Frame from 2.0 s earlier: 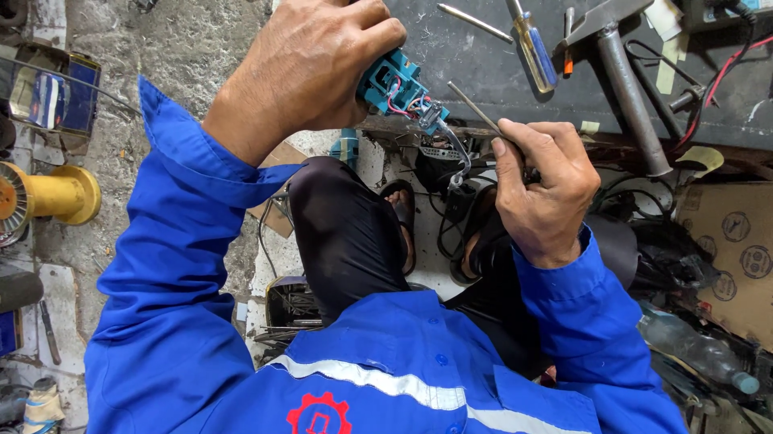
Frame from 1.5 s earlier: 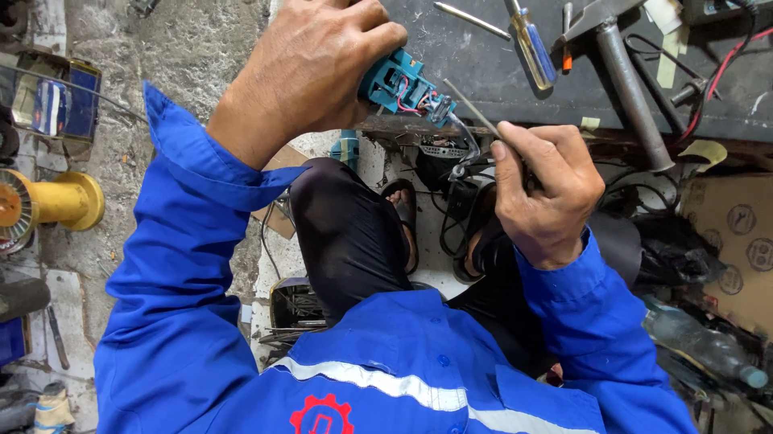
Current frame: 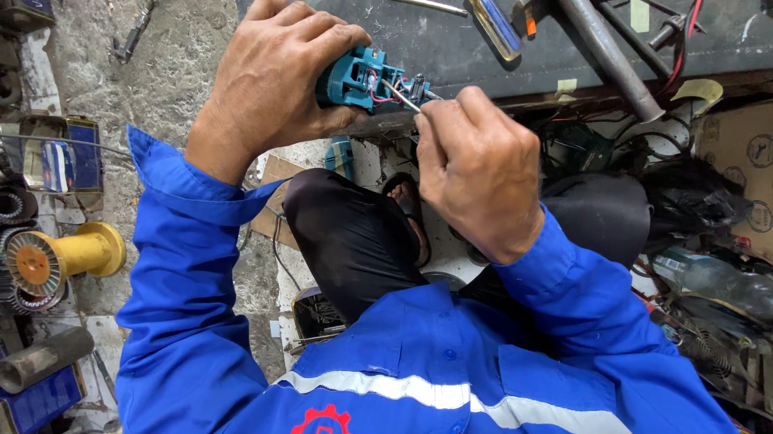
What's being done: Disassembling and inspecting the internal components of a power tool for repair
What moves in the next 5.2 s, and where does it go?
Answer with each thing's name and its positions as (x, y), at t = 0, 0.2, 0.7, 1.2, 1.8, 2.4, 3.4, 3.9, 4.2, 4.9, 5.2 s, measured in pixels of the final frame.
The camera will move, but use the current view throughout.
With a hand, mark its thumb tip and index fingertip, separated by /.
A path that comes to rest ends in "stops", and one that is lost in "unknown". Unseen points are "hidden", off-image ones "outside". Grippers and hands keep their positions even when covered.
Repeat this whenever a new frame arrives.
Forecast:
teal power tool housing with cord: (353, 80) (355, 77) (300, 54) (294, 57) (298, 57) (349, 75) (305, 57) (303, 57) (301, 51) stops
long steel nail: (406, 101) (411, 95) (401, 96) (399, 97) (398, 103) (408, 95) (423, 105) (437, 105) (440, 101) (439, 96) (443, 95)
steel hammer: (592, 33) (592, 33) (592, 33) (592, 33) (592, 33) (592, 33) (592, 33) (578, 17) (622, 27) (610, 162) (533, 137)
left hand: (372, 118)/(364, 43) (373, 113)/(364, 42) (386, 105)/(376, 93) (374, 103)/(397, 96) (382, 106)/(371, 75) (405, 110)/(367, 48) (432, 123)/(436, 39) (429, 119)/(431, 42) (429, 120)/(432, 40) (429, 114)/(424, 37) (435, 118)/(423, 39)
right hand: (421, 115)/(431, 130) (431, 104)/(440, 116) (423, 111)/(428, 120) (422, 113)/(426, 119) (421, 127)/(424, 128) (427, 111)/(433, 120) (422, 120)/(439, 95) (571, 41)/(598, 11) (616, 63)/(604, 47) (572, 195)/(589, 174) (520, 172)/(517, 158)

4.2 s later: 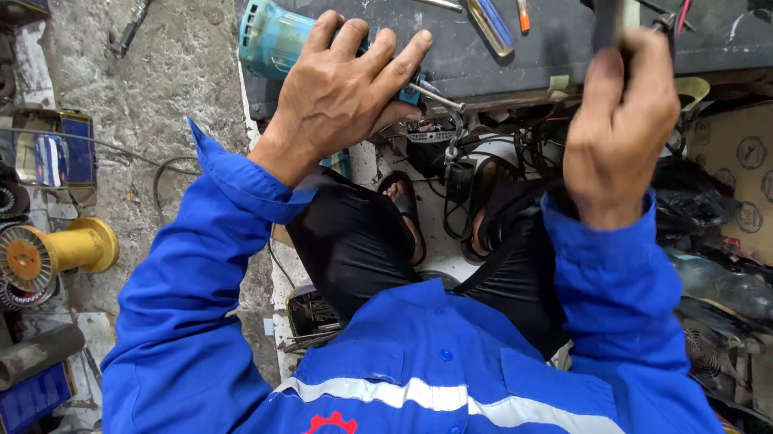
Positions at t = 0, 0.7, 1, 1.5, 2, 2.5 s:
teal power tool housing with cord: (297, 45) (299, 45) (302, 44) (293, 48) (276, 52) (282, 43)
long steel nail: (434, 96) (433, 92) (436, 90) (426, 88) (413, 87) (417, 81)
steel hammer: (609, 24) (598, 157) (524, 133) (594, 157) (648, 213) (641, 198)
left hand: (423, 115)/(426, 36) (423, 110)/(419, 33) (429, 113)/(417, 35) (425, 110)/(401, 38) (420, 108)/(379, 52) (419, 109)/(377, 53)
right hand: (603, 59)/(592, 44) (561, 190)/(578, 170) (511, 168)/(509, 154) (555, 182)/(549, 160) (585, 195)/(582, 168) (601, 212)/(578, 180)

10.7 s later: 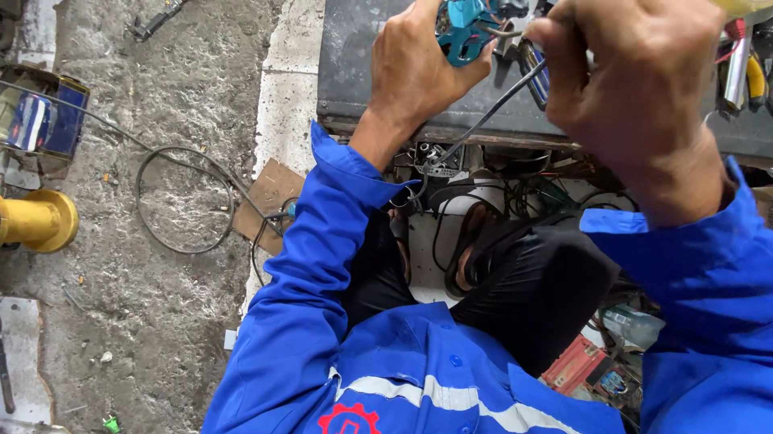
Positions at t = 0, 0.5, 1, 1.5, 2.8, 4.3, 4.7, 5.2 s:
teal power tool housing with cord: (461, 30) (539, 129) (678, 206) (629, 268) (406, 244) (414, 241) (414, 241) (420, 240)
long steel nail: (501, 33) (623, 46) (657, 123) (678, 173) (401, 191) (408, 186) (410, 188) (412, 191)
left hand: (492, 47)/(451, 14) (541, 133)/(567, 27) (754, 136)/(745, 118) (666, 216)/(671, 181) (378, 213)/(389, 223) (380, 209)/(401, 220) stops

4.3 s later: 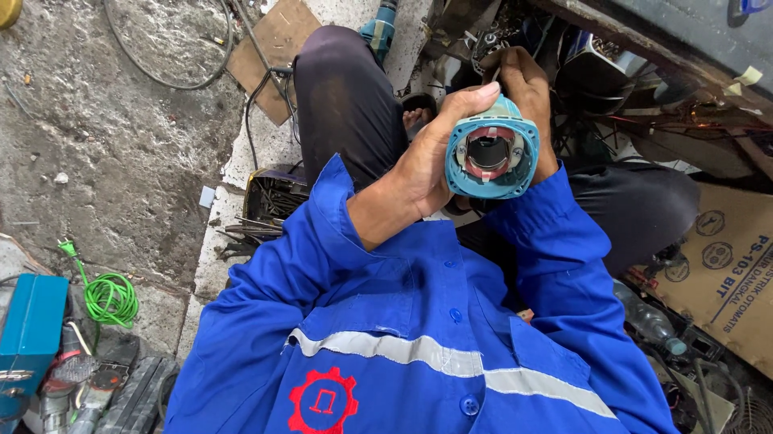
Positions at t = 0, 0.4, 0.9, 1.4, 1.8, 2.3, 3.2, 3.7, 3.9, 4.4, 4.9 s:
teal power tool housing with cord: (492, 147) (493, 147) (499, 147) (469, 172) (472, 141) (494, 145) (487, 138) (505, 132) (513, 135) (506, 135) (519, 117)
long steel nail: (496, 75) (500, 78) (505, 82) (511, 87) (534, 111) (566, 127) (585, 128) (572, 144) (574, 149) (586, 152) (593, 147)
left hand: (493, 90)/(504, 114) (491, 89)/(505, 116) (494, 89)/(509, 120) (480, 162)/(473, 96) (503, 166)/(477, 140) (518, 175)/(498, 135) (514, 173)/(502, 129) (515, 170)/(505, 114) (522, 173)/(515, 112) (516, 180)/(507, 122) (515, 151)/(524, 87)
right hand: (509, 52)/(490, 70) (510, 52)/(488, 73) (510, 52)/(494, 75) (543, 42)/(519, 59) (569, 76)/(553, 88) (607, 92)/(597, 117) (618, 139)/(613, 128) (591, 154)/(633, 165) (619, 132)/(645, 163) (631, 152)/(632, 157) (626, 168)/(629, 180)

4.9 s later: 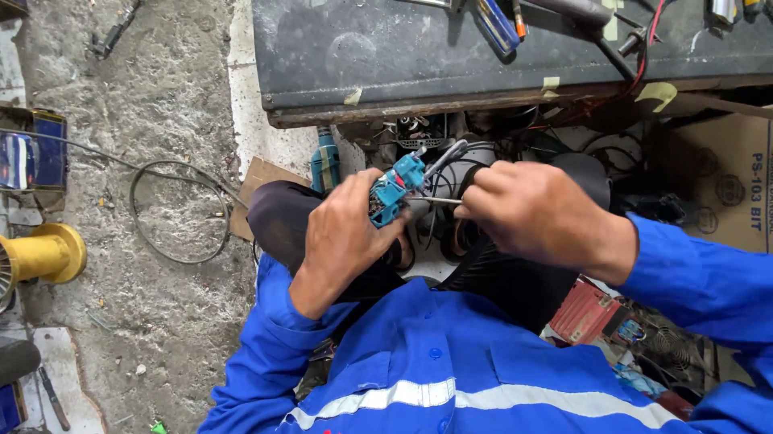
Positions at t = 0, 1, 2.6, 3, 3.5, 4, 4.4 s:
teal power tool housing with cord: (391, 195) (408, 200) (420, 182) (410, 177) (368, 194) (351, 171) (318, 166)
long steel nail: (435, 200) (446, 196) (451, 160) (498, 131) hidden hidden hidden
long pointed steel nail: (425, 2) (425, 2) (425, 2) (425, 2) (425, 2) (425, 2) (375, 12)
left hand: (405, 219)/(382, 175) (434, 228)/(404, 181) (460, 203)/(427, 163) (447, 197)/(418, 166) (356, 162)/(374, 148) (340, 151)/(348, 126) (301, 152)/(286, 118)
right hand: (465, 205)/(480, 209) (468, 188)/(500, 193) (464, 118)/(478, 129) (532, 79)/(534, 82) unknown

